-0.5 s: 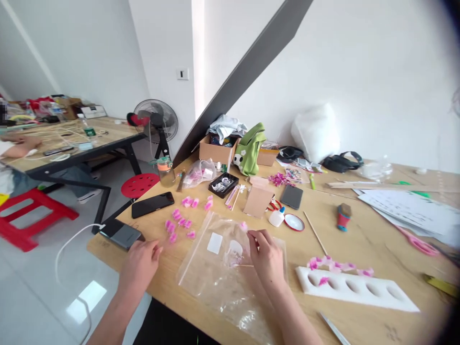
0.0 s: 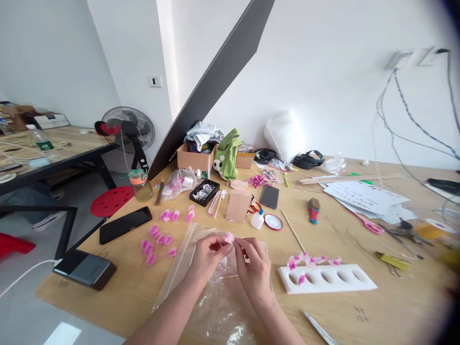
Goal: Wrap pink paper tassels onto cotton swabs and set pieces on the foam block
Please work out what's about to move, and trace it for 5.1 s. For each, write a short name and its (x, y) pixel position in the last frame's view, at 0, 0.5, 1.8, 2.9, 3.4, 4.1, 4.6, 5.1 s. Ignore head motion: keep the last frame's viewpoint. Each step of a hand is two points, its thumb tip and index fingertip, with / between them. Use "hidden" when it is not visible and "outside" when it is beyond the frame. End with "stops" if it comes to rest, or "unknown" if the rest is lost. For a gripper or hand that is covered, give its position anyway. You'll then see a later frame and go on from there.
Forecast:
left hand: (233, 245)/(230, 244) (229, 241)/(228, 241) (227, 242)/(224, 244) (234, 248)/(230, 253) (233, 248)/(231, 253) (235, 251)/(232, 247) (230, 243)/(228, 245) (218, 244)/(222, 244)
right hand: (239, 245)/(233, 243) (231, 244)/(227, 246) (227, 246)/(221, 248) (233, 241)/(232, 248) (233, 241)/(232, 244) (236, 239)/(234, 247) (233, 241)/(231, 249) (243, 250)/(243, 237)

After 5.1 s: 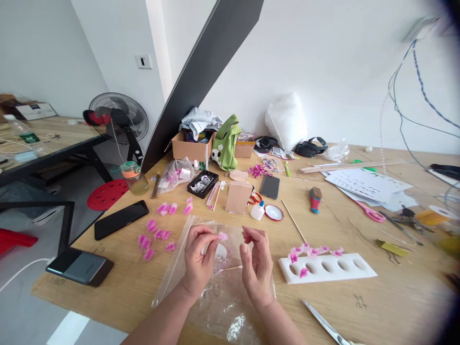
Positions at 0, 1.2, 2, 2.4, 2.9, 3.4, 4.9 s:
pale pink paper tassel piece: (223, 236) (232, 234) (232, 237) (221, 228) (226, 235) (228, 236) (229, 237)
left hand: (216, 239)/(220, 240) (222, 245)/(221, 230) (221, 243)/(230, 242) (218, 232)/(216, 235) (223, 236)/(219, 241) stops
right hand: (242, 246)/(243, 232) (235, 237)/(235, 241) (234, 238)/(235, 242) (242, 231)/(237, 238) (230, 235)/(225, 240) (227, 240)/(227, 240) (228, 241)/(228, 241)

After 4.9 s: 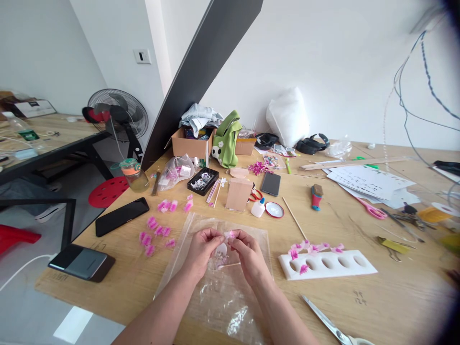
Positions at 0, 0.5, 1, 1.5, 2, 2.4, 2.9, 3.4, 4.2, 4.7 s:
left hand: (226, 237)/(221, 241) (226, 237)/(221, 242) (226, 237)/(221, 242) (229, 236)/(226, 238) (225, 235)/(222, 241) (228, 237)/(223, 242) (226, 236)/(221, 242) (227, 236)/(221, 242) (221, 227)/(219, 241) (222, 243)/(222, 244)
right hand: (228, 238)/(228, 238) (232, 234)/(230, 241) (227, 239)/(229, 240) (227, 241)/(227, 241) (224, 243)/(225, 244) (224, 244)/(224, 246) (222, 242)/(223, 247) (223, 245)/(224, 248) (224, 240)/(225, 246) (226, 241)/(227, 245)

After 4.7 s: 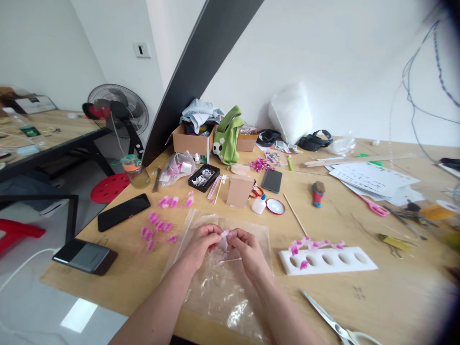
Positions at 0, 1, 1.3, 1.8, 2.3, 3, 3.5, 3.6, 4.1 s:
pale pink paper tassel piece: (224, 234) (223, 234) (224, 235) (224, 233) (226, 232) (227, 228) (200, 242) (199, 250) (196, 259)
left hand: (222, 238)/(223, 240) (223, 234)/(222, 240) (222, 233)/(221, 240) (222, 235)/(221, 240) (223, 233)/(222, 237) (226, 232)/(222, 237) (198, 248)/(196, 253) (195, 255)/(193, 261) (194, 265)/(190, 273)
right hand: (227, 237)/(227, 240) (226, 237)/(226, 246) (224, 240)/(225, 244) (227, 237)/(227, 244) (227, 232)/(229, 237) (232, 227)/(231, 231) (243, 255)/(235, 257) stops

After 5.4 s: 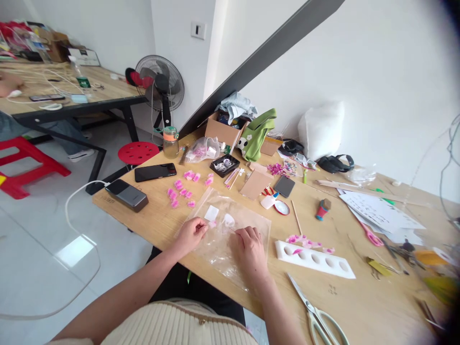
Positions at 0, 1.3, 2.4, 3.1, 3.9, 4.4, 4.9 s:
pale pink paper tassel piece: (212, 224) (212, 225) (213, 224) (216, 222) (225, 222) (225, 225) (225, 227)
left hand: (208, 227)/(205, 231) (207, 227)/(204, 233) (209, 226)/(206, 230) (210, 224)/(210, 228) (217, 223)/(219, 228) (219, 224)/(219, 229) (218, 226)/(218, 232)
right hand: (240, 234)/(234, 236) (238, 234)/(232, 238) (240, 234)/(234, 235) (238, 238)/(233, 242) (250, 239)/(243, 239) (246, 236)/(240, 236) (238, 236)/(233, 236)

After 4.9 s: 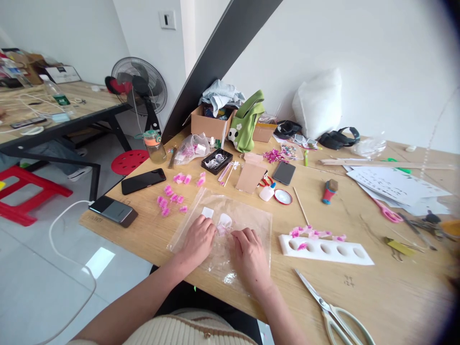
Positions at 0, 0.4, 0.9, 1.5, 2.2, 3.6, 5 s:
left hand: (213, 230)/(215, 236) (213, 230)/(214, 238) (211, 232)/(212, 238) (209, 235)/(210, 241) (207, 234)/(211, 240) (203, 241)/(216, 242) (205, 240)/(217, 241)
right hand: (236, 238)/(230, 239) (236, 242)/(229, 242) (235, 241)/(227, 239) (236, 241)/(226, 238) (236, 241)/(226, 238) (242, 236)/(238, 238) (238, 228)/(232, 231)

